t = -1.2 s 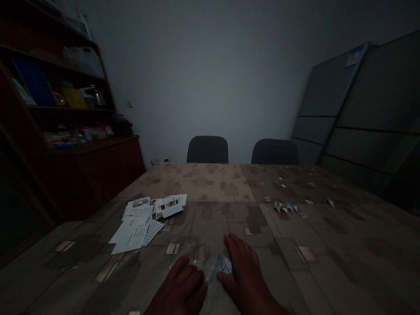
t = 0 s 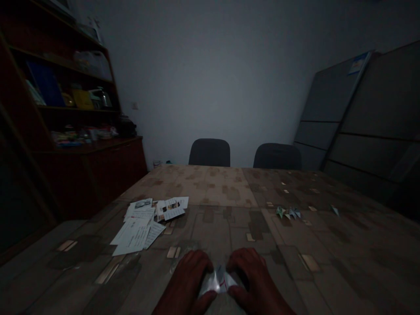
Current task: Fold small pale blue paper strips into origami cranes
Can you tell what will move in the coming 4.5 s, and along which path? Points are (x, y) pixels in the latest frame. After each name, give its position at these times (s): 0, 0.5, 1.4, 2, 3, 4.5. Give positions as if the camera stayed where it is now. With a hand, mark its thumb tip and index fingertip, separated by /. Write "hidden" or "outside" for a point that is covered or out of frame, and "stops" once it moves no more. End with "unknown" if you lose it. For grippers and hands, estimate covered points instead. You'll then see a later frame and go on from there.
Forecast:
small pale blue folded paper: (219, 281) (219, 281) (221, 282) (224, 282) (221, 278) (220, 263)
left hand: (209, 290)/(213, 274) (214, 288)/(214, 278) (210, 287)/(214, 286) (206, 280)/(213, 287) (208, 296)/(215, 300) (212, 274)/(202, 269)
right hand: (238, 290)/(228, 275) (234, 292)/(228, 277) (237, 288)/(228, 277) (233, 277)/(232, 281) (245, 274)/(227, 267) (237, 275)/(232, 256)

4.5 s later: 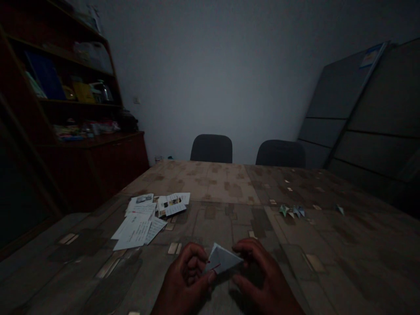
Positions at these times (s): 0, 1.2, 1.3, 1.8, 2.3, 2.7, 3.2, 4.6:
small pale blue folded paper: (222, 261) (224, 276) (226, 281) (217, 275) (220, 279) (224, 289) (224, 291) (223, 281)
left hand: (214, 272)/(204, 266) (214, 267)/(206, 281) (214, 270)/(209, 279) (214, 269)/(205, 271) (206, 276)/(205, 248) outside/(226, 279) (207, 295)/(213, 303) (210, 280)/(208, 287)
right hand: (239, 274)/(235, 254) (231, 286)/(231, 287) (232, 271)/(235, 280) (236, 280)/(234, 247) (229, 282)/(230, 289) (232, 291)/(227, 298) (231, 296)/(233, 311) (236, 279)/(238, 283)

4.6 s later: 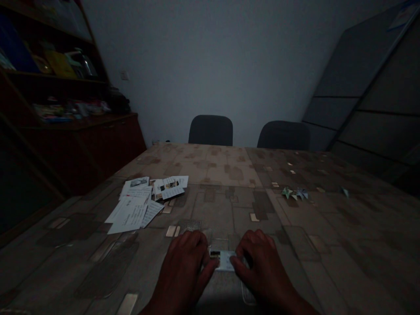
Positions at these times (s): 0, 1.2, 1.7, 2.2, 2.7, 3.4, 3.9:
left hand: (211, 260)/(209, 266) (209, 259)/(210, 257) (216, 282)/(224, 266) (214, 285)/(223, 266) (213, 280)/(219, 269) (198, 271)/(214, 266) (207, 276)/(215, 268)
right hand: (237, 258)/(239, 261) (234, 254)/(236, 259) (233, 255)/(235, 259) (234, 254)/(236, 259) (245, 251)/(243, 252) (233, 267)/(235, 278) (234, 275)/(225, 271)

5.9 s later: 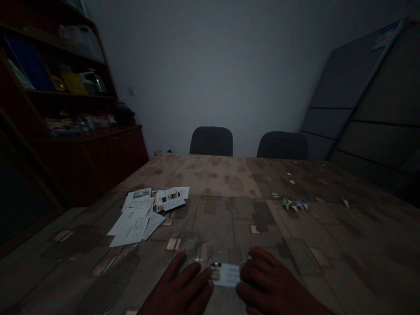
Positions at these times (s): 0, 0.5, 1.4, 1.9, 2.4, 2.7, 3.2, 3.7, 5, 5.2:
small pale blue folded paper: (225, 275) (224, 275) (223, 274) (224, 277) (227, 293) (226, 292) (221, 295) (221, 295) (217, 283) (217, 284)
left hand: (206, 302)/(213, 289) outside/(209, 286) outside/(210, 286) (216, 282)/(223, 262) (215, 273)/(220, 278) (215, 273)/(213, 287) (208, 289)/(211, 296) (213, 300)/(213, 298) (201, 310)/(213, 303) (200, 311)/(213, 302)
right hand: (243, 300)/(240, 294) (245, 297)/(240, 292) (243, 290)/(240, 295) (236, 288)/(236, 274) (240, 294)/(231, 297) (234, 288)/(229, 292) (229, 287)/(228, 294) (228, 298)/(229, 303) (229, 280)/(232, 280) (229, 276)/(231, 280)

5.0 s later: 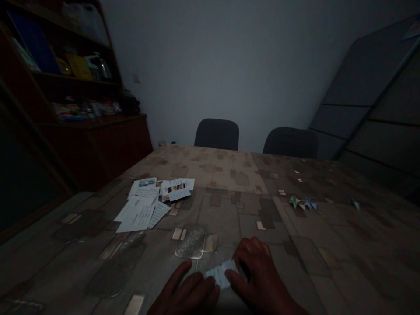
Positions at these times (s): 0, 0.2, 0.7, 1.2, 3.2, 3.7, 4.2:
right hand: (232, 272)/(235, 272) (232, 269)/(235, 273) (231, 266)/(235, 272) (231, 266)/(235, 272) (236, 283)/(232, 288) (242, 287)/(234, 286) (229, 287)/(224, 291)

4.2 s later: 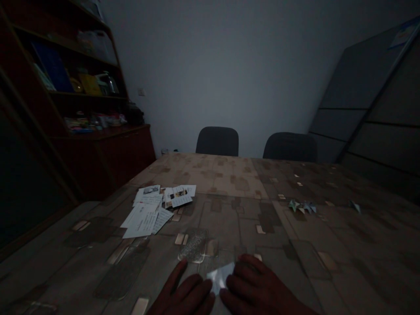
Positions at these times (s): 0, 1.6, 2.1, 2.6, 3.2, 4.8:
small pale blue folded paper: (220, 278) (223, 281) (229, 248) (229, 255) (229, 262) (230, 276)
right hand: (230, 291)/(226, 296) (230, 293)/(228, 267) (245, 263)/(233, 242) (247, 269)/(239, 254) (243, 270)/(243, 275) (237, 281)/(237, 270)

